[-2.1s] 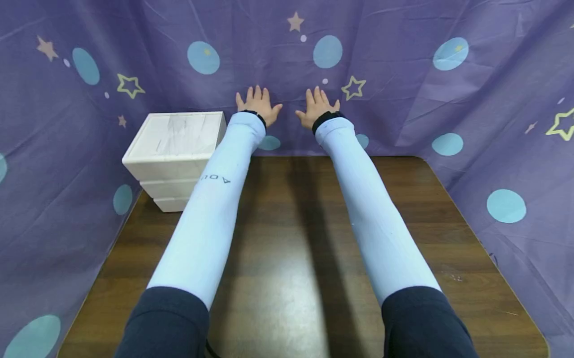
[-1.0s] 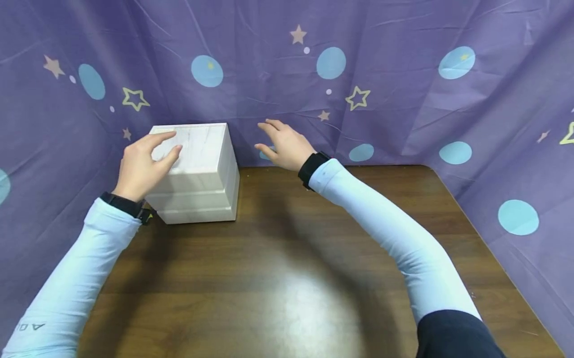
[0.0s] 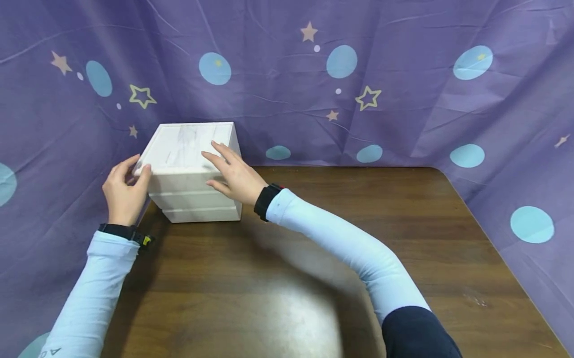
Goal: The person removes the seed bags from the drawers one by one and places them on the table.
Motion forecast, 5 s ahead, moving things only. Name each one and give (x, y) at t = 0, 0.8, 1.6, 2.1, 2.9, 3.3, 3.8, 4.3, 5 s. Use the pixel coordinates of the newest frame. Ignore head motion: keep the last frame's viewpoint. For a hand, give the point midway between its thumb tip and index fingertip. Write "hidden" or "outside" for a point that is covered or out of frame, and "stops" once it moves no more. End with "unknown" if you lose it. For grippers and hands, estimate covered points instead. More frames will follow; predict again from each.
white three-drawer cabinet: (191, 171) (196, 170) (218, 176) (225, 177) (239, 182) (246, 183) (262, 181) (281, 177) (305, 166)
white drawer with red knob: hidden hidden (174, 177) (180, 182) (204, 195) (215, 197) (246, 202) (278, 201) (307, 185)
white drawer with red knob: hidden hidden (183, 196) (190, 200) (211, 213) (222, 214) (249, 217) (278, 214) (304, 197)
left hand: (146, 161) (158, 171) (181, 170) (183, 142) (194, 159) (202, 163) (224, 174) (250, 186) (276, 176)
right hand: (209, 167) (224, 169) (262, 163) (266, 163) (247, 198) (256, 198) (290, 194) (322, 188) (343, 173)

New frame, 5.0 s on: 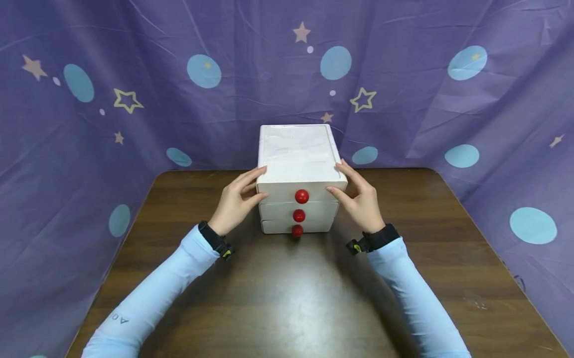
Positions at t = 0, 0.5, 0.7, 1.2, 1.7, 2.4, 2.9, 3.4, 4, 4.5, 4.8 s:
white three-drawer cabinet: (300, 175) (305, 165) (305, 162) (307, 160) (308, 155) stops
white drawer with red knob: (302, 192) (307, 180) (307, 177) (309, 174) (307, 175) (307, 176) (311, 192) (314, 206) (314, 209) stops
white drawer with red knob: (300, 212) (305, 200) (305, 196) (307, 194) (296, 197) (296, 197) hidden hidden hidden hidden hidden
left hand: (270, 183) (278, 171) (278, 167) (279, 162) (274, 139) (275, 139) (275, 139) (275, 139) (275, 141) (276, 147) (300, 177)
right hand: (339, 178) (342, 165) (342, 163) (344, 159) (322, 179) (310, 178) (313, 210) (318, 240) (319, 249) (351, 204) (338, 191)

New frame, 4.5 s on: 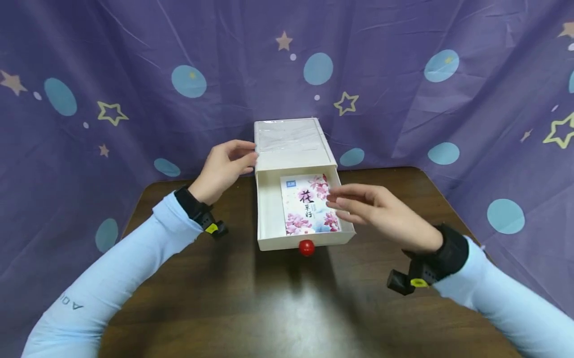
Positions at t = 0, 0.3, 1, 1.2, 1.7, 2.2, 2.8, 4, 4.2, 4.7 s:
pink floral seed bag: (309, 204) (309, 204) (307, 201) (307, 200) (306, 199) (298, 197) (242, 245) (157, 247) (154, 243) (162, 239)
left hand: (263, 152) (288, 180) (295, 192) (294, 195) (284, 187) (273, 192) (216, 237) (140, 249) (140, 245) (146, 244)
right hand: (337, 204) (325, 192) (317, 192) (324, 190) (331, 187) (329, 195) (280, 241) (186, 249) (181, 245) (182, 245)

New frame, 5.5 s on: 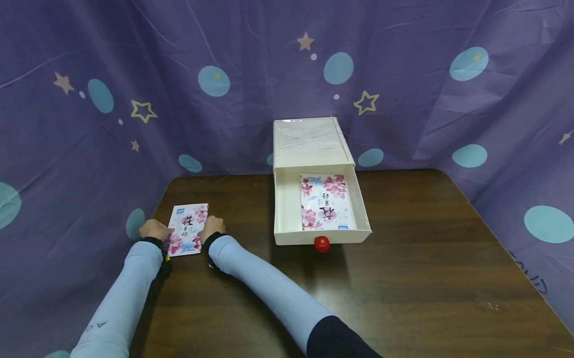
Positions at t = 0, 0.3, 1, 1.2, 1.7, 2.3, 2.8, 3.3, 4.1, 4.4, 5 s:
pink floral seed bag: (326, 202) (326, 202) (326, 202) (326, 202) (326, 202) (326, 202) (326, 202) (329, 200) (317, 200) (301, 213) (260, 283)
left hand: (172, 235) (171, 235) (182, 228) (204, 225) (263, 206) (301, 198) (307, 199) (314, 197) (288, 195) (267, 209) (243, 225)
right hand: (205, 233) (204, 231) (212, 250) (220, 263) (298, 203) (338, 192) (339, 189) (342, 191) (343, 196) (328, 205) (274, 245)

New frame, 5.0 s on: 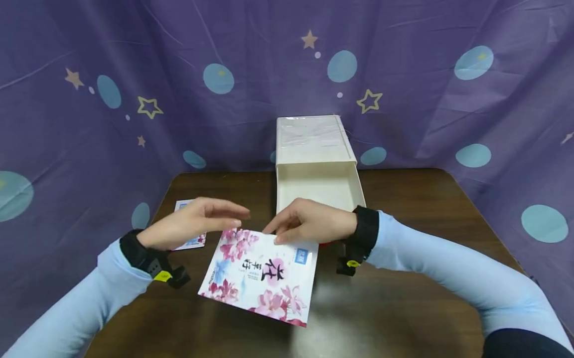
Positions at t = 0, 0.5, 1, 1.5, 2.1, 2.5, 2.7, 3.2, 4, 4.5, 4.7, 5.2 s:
pink floral seed bag: (262, 274) (250, 274) (223, 232) (210, 215) (223, 218) (223, 220) (223, 219) (224, 220) (219, 201) stops
left hand: (246, 220) (228, 247) (193, 242) (191, 227) (210, 232) (210, 235) (208, 236) (207, 235) (218, 226) (248, 212) (262, 193) (281, 159)
right hand: (276, 239) (271, 231) (238, 260) (228, 233) (244, 223) (245, 221) (246, 220) (245, 220) (235, 244) (264, 268) (292, 271) (326, 250)

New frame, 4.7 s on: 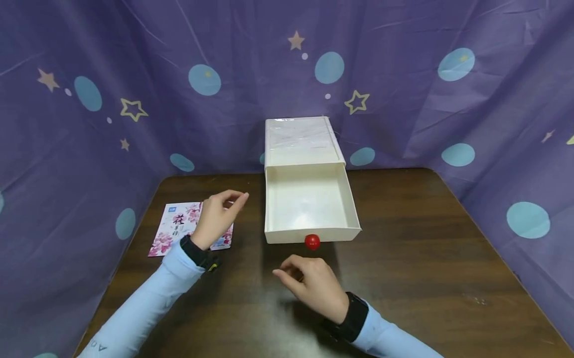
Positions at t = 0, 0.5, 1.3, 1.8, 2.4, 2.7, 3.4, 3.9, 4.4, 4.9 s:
white drawer with red knob: (310, 205) (310, 205) (309, 192) (305, 178) stops
white drawer with red knob: hidden hidden hidden (288, 193) (288, 193) (288, 193) (288, 193) (295, 191) (302, 202) (305, 217)
left hand: (251, 195) (270, 160) (273, 159) (273, 158) (273, 154) (278, 160) stops
right hand: (282, 274) (316, 252) (311, 214) (305, 187) (305, 181) (307, 186) (305, 201) (304, 199) (308, 222) (312, 252)

